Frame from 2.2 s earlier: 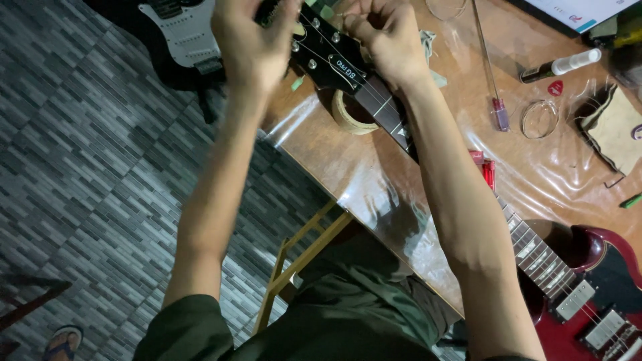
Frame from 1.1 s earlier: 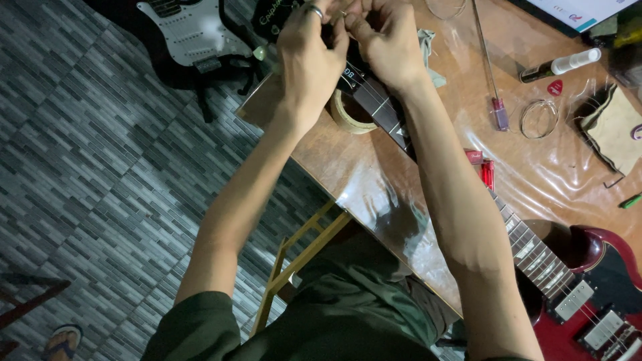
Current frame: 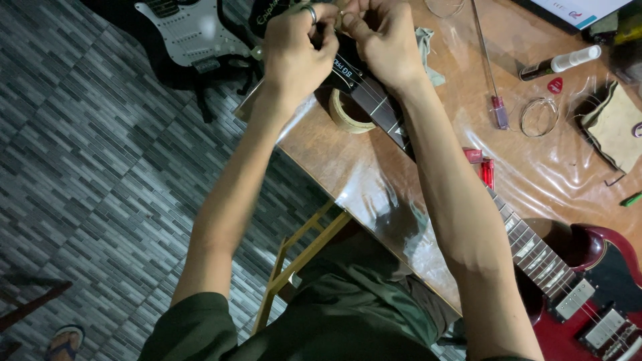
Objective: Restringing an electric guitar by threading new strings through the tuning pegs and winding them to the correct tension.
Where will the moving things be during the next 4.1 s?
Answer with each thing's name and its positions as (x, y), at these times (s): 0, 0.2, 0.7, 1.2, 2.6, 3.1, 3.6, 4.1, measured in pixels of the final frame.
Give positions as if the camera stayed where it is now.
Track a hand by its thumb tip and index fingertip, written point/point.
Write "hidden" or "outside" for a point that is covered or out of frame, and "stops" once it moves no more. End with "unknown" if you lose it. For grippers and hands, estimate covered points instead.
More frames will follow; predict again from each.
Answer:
thin metal guitar string: (340, 13) (340, 11) (340, 11) (340, 11) (336, 18) (342, 25) (347, 26) (341, 20)
left hand: (332, 23)/(339, 11) (340, 24)/(341, 20) (332, 30)/(335, 26) (334, 24)/(332, 23) (337, 27)/(321, 28) (336, 31)/(321, 24) (335, 23)/(330, 20) (334, 26)/(325, 22)
right hand: (342, 13)/(344, 27) (342, 11)/(344, 24) (344, 12)/(345, 24) (339, 12)/(338, 14) (352, 27)/(333, 11) (349, 30)/(348, 37) (346, 12)/(348, 26) (347, 15)/(349, 28)

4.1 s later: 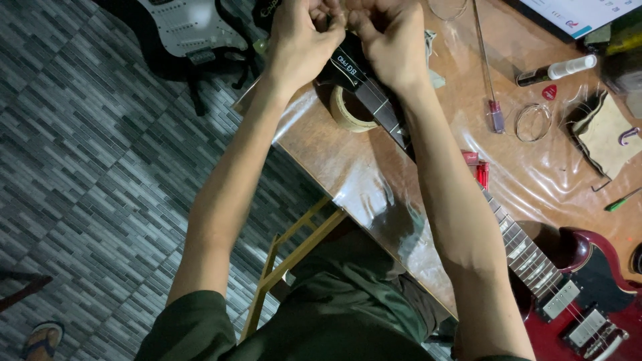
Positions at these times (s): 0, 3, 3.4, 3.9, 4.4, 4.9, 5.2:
thin metal guitar string: (347, 16) (348, 11) (348, 6) (352, 11) outside (351, 4) (349, 10)
left hand: (340, 22)/(331, 18) (336, 16)/(326, 18) (342, 1)/(322, 23) outside/(341, 10) outside/(341, 2) outside outside/(328, 2)
right hand: (352, 11)/(355, 25) (355, 12)/(363, 18) (359, 11)/(366, 17) (364, 21)/(357, 21) (364, 13)/(358, 3) (369, 8)/(360, 6) (357, 19)/(355, 28)

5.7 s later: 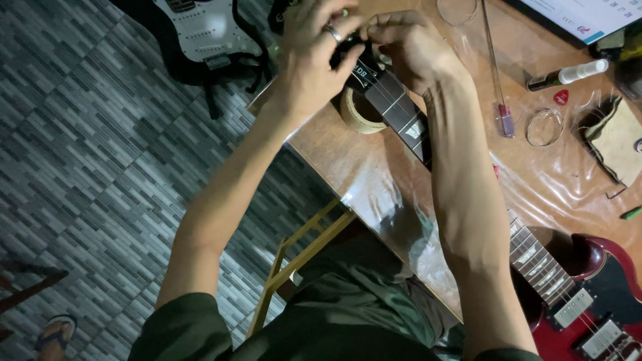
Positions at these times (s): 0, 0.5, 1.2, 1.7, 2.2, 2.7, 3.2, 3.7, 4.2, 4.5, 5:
thin metal guitar string: (363, 26) (364, 28) (352, 12) (358, 19) (361, 19) (364, 17) (358, 15) (356, 12) (355, 14) (356, 5) (361, 19)
right hand: (368, 44)/(365, 38) (365, 36)/(361, 36) (352, 22)/(356, 28) (365, 20)/(366, 30) (365, 17)/(368, 26) (367, 13)/(368, 26) (363, 19)/(359, 25) (360, 17)/(356, 25) (354, 18)/(354, 28) (372, 8)/(371, 17) (378, 41)/(380, 43)

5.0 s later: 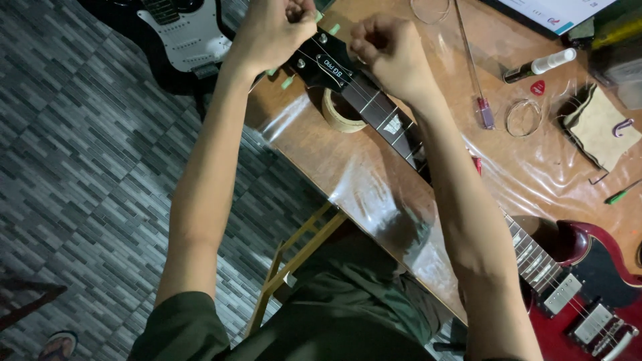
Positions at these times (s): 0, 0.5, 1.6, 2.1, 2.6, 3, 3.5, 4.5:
thin metal guitar string: (336, 22) (327, 11) (330, 10) (329, 15) (326, 12) (332, 15) (332, 10) (327, 19)
left hand: (309, 26)/(303, 30) (300, 7)/outside (328, 17)/(331, 22) (330, 23)/(323, 24) (318, 11)/(311, 16) (326, 29)/(321, 17) (327, 18)/(328, 23) (319, 18)/(319, 19)
right hand: (355, 42)/(356, 44) (332, 8)/(333, 21) (331, 8)/(334, 19) (330, 14)/(333, 23) (333, 12)/(335, 21) (340, 12)/(338, 22) (340, 13)/(340, 21) (336, 14)/(336, 21)

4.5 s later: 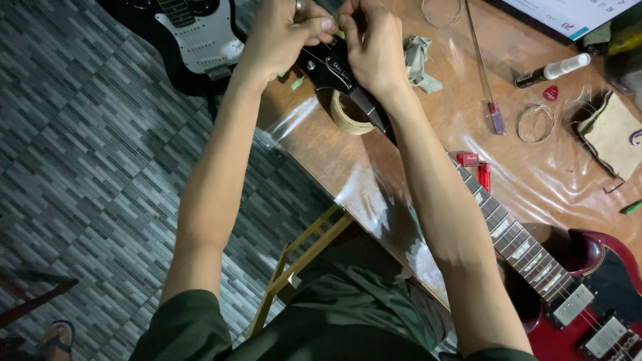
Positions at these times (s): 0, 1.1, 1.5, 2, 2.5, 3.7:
thin metal guitar string: (337, 22) (339, 11) (346, 14) stops

